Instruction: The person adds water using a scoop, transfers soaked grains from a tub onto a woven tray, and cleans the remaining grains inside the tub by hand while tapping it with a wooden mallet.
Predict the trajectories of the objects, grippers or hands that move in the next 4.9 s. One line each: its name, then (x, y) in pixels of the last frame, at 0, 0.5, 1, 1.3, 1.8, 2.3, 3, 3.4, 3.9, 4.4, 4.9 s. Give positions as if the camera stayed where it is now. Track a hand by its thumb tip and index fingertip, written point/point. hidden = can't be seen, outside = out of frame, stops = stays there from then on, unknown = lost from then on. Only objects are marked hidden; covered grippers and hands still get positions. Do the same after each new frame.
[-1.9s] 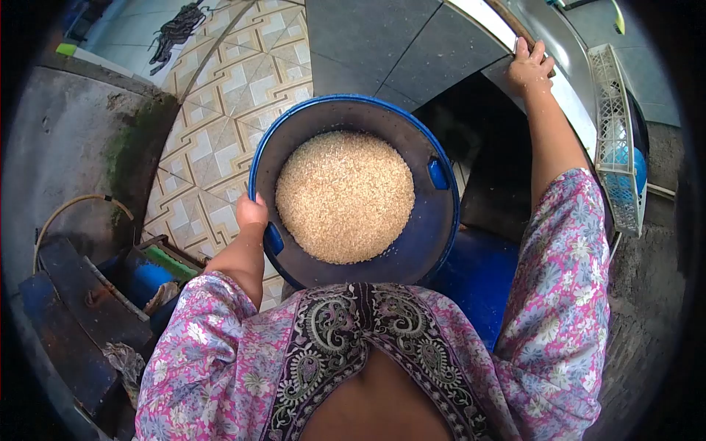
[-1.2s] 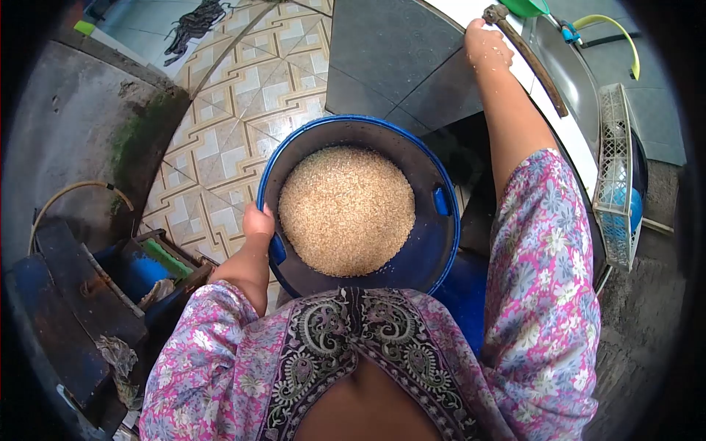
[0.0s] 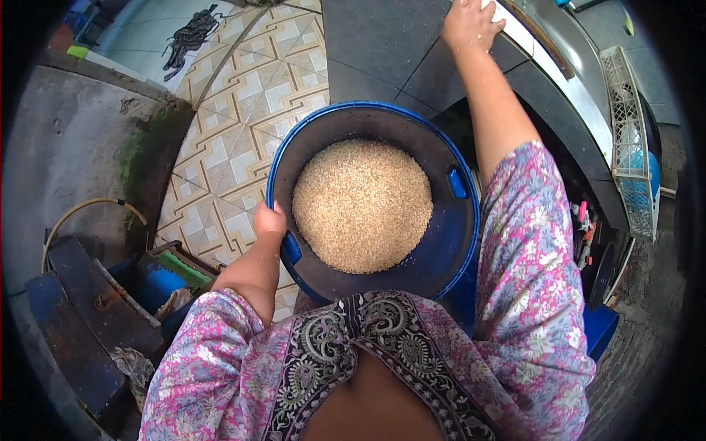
right hand: (453, 15)/outside (373, 106)/(369, 103) stops

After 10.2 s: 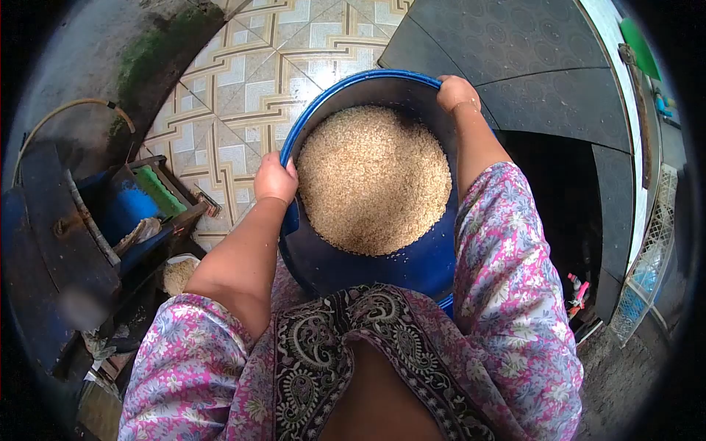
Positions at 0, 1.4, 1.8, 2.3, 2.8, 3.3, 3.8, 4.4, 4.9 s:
blue plastic tub of grains: (392, 187) (391, 187) (390, 187) (391, 194) (382, 163) (371, 149) (372, 146) (382, 151) (394, 191)
left hand: (290, 161)/(281, 162) (290, 161)/(281, 161) (290, 160)/(281, 160) (290, 161)/(281, 158) (289, 163)/(285, 156) (278, 170)/(264, 154) (278, 171)/(262, 154) (286, 159)/(282, 151) (289, 160)/(281, 153)
right hand: (447, 91)/(438, 85) (448, 91)/(439, 83) (449, 92)/(439, 83) (448, 92)/(440, 78) (393, 144)/(396, 144) (380, 136)/(382, 134) (378, 133)/(377, 133) (385, 132)/(385, 132) (547, 180)/(554, 176)

